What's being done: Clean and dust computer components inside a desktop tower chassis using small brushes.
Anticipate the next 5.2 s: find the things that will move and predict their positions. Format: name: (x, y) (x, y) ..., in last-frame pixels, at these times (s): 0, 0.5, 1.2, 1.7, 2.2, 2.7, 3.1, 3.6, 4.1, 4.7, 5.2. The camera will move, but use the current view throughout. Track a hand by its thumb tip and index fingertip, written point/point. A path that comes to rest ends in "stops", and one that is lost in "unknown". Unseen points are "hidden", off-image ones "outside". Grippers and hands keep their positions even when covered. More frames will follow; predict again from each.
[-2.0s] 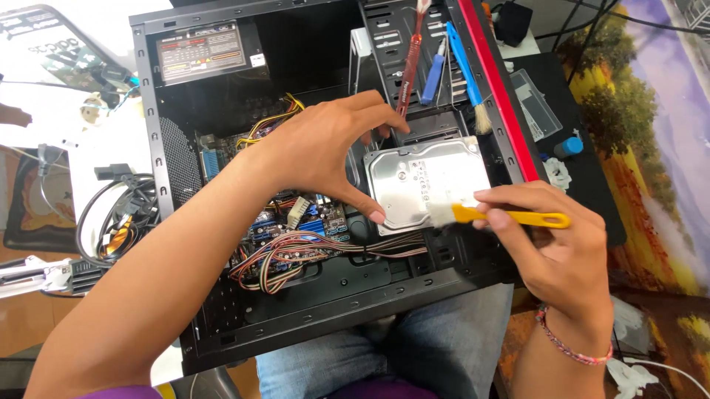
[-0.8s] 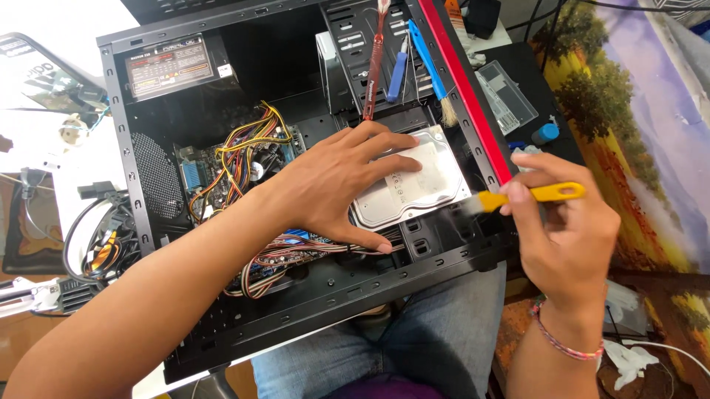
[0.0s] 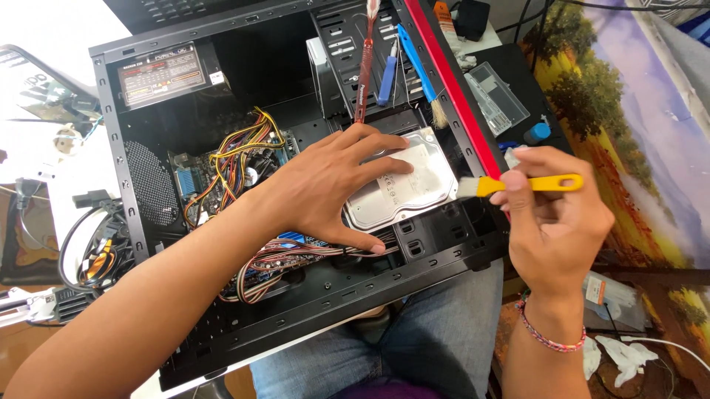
yellow-handled brush: (519, 185) (524, 185) (494, 171) (482, 165) (472, 157) (488, 164) (494, 169) (520, 183) (522, 189) (415, 134) (364, 132)
left hand: (384, 254)/(406, 169) (385, 252)/(408, 168) (383, 253)/(407, 170) (382, 251)/(407, 170) (382, 249)/(399, 170) (382, 247)/(402, 168) (381, 247)/(399, 168) (379, 245)/(397, 165) (360, 255)/(397, 141) (337, 220)/(349, 148) (340, 227)/(344, 152)
right hand: (513, 168)/(525, 156) (522, 166)/(529, 156) (487, 164)/(487, 153) (479, 161)/(473, 149) (474, 159)/(465, 143) (488, 157)/(479, 147) (495, 158)/(484, 152) (531, 162)/(514, 153) (535, 166)/(516, 158) (413, 129)/(404, 122) (360, 138)/(359, 138)

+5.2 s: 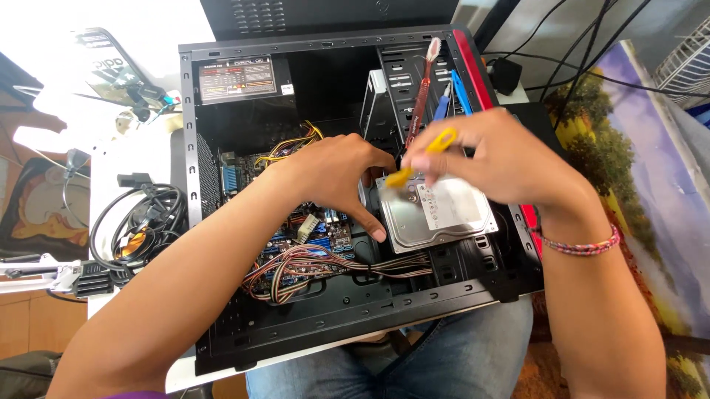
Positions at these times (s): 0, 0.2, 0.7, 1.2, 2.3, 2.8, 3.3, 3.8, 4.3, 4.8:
yellow-handled brush: (419, 162) (421, 154) (434, 197) (439, 185) (443, 168) (440, 168) (436, 170) (436, 185) (441, 163) (445, 164)
right hand: (417, 166)/(412, 166) (420, 155)/(414, 151) (428, 205)/(424, 204) (430, 193)/(434, 191) (430, 168)/(429, 180) (430, 167)/(429, 181) (427, 169)/(426, 177) (431, 186)/(426, 191) (432, 161)/(437, 167) (434, 166)/(434, 170)

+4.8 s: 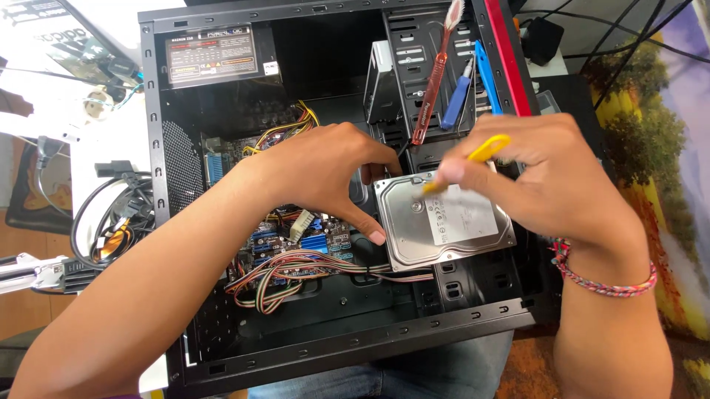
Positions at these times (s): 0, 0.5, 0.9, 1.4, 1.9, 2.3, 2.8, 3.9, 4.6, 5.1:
yellow-handled brush: (460, 167) (461, 183) (464, 165) (463, 153) (473, 147) (465, 158) (485, 213) (517, 236) (499, 207) (496, 198)
right hand: (447, 170)/(446, 173) (449, 182)/(447, 189) (450, 168)/(450, 171) (454, 146)/(450, 155) (458, 143)/(458, 148) (457, 158)/(452, 164) (477, 213)/(475, 207) (511, 224)/(496, 235) (506, 209)/(487, 197) (500, 204)/(491, 183)

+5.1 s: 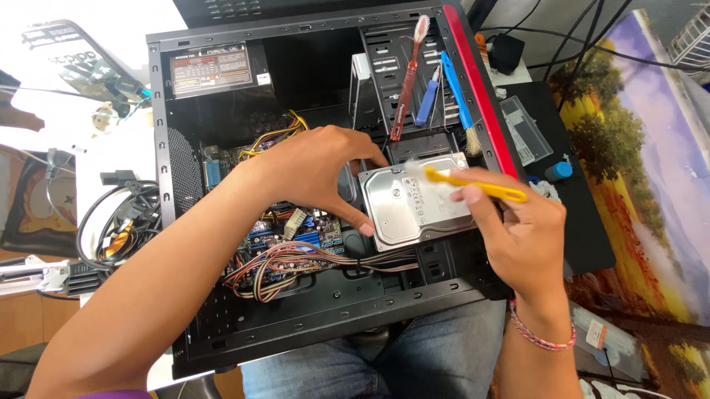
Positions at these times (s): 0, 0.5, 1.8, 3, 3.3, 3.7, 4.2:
yellow-handled brush: (466, 183) (483, 177) (511, 179) (507, 179) (505, 187) (476, 214) (518, 193)
left hand: (366, 241)/(377, 168) (373, 243)/(399, 162) stops
right hand: (469, 188)/(461, 171) (485, 177)/(475, 167) (509, 175)/(495, 173) (502, 171)/(499, 172) (494, 179)/(487, 183) (469, 206)/(465, 212) (516, 182)/(503, 186)

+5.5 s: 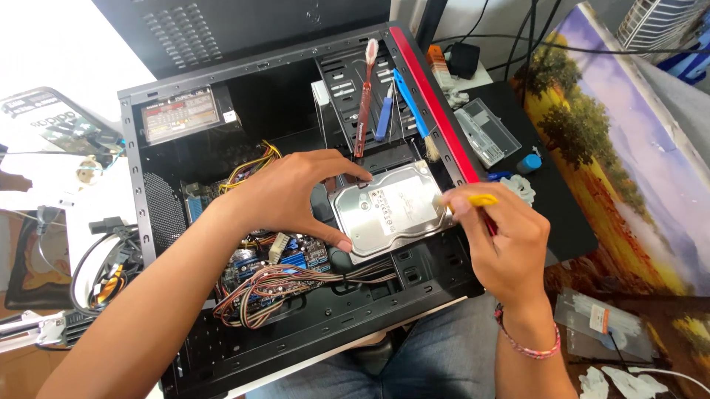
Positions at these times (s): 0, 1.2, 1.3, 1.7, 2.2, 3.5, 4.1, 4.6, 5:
yellow-handled brush: (460, 201) (461, 216) (487, 198) (480, 207) (487, 203) (493, 209) (461, 186) (420, 196) (412, 229)
left hand: (347, 258)/(366, 178) (345, 259)/(366, 179) (344, 260)/(365, 180) (344, 261)/(365, 182) (347, 258)/(366, 178) (344, 270)/(367, 177) (347, 267)/(369, 176) (344, 265)/(369, 166) (342, 270)/(371, 154)
right hand: (456, 195)/(449, 195) (457, 207)/(452, 182) (482, 191)/(481, 165) (475, 199)/(470, 180) (485, 194)/(479, 174) (487, 198)/(481, 182) (457, 186)/(451, 169) (418, 201)/(410, 186) (415, 233)/(402, 225)

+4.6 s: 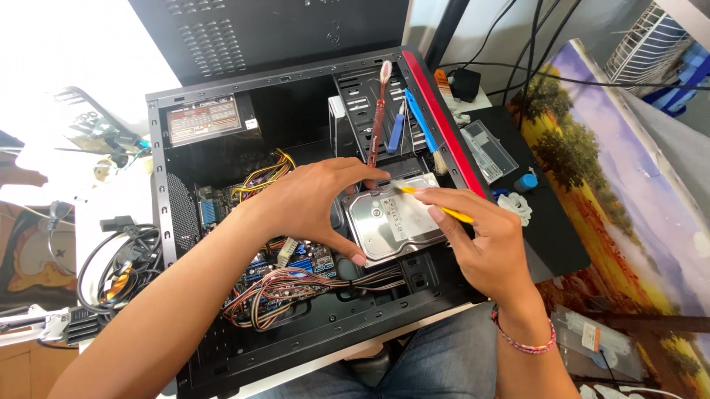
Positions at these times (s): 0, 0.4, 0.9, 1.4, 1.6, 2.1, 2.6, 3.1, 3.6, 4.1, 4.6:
yellow-handled brush: (434, 204) (426, 234) (438, 253) (398, 242) (378, 196) (416, 181) (454, 170) (474, 165) (483, 175) (492, 180) (498, 181)
left hand: (360, 268)/(384, 176) (357, 272)/(386, 164) (349, 275)/(384, 173) (347, 269)/(381, 169) (344, 266)/(376, 164) (357, 267)/(378, 162) (386, 282)/(393, 177) (408, 271)/(398, 168) (406, 261)/(400, 165) (402, 258)/(400, 166) (390, 251)/(383, 157)
right hand: (432, 208)/(424, 194) (429, 238)/(416, 231) (440, 252)/(424, 246) (401, 241)/(385, 236) (381, 199)/(371, 193) (416, 178)/(405, 171) (454, 162)/(445, 155) (474, 149)/(464, 144) (486, 162)/(474, 153) (499, 165)/(487, 156) (510, 164)/(487, 158)

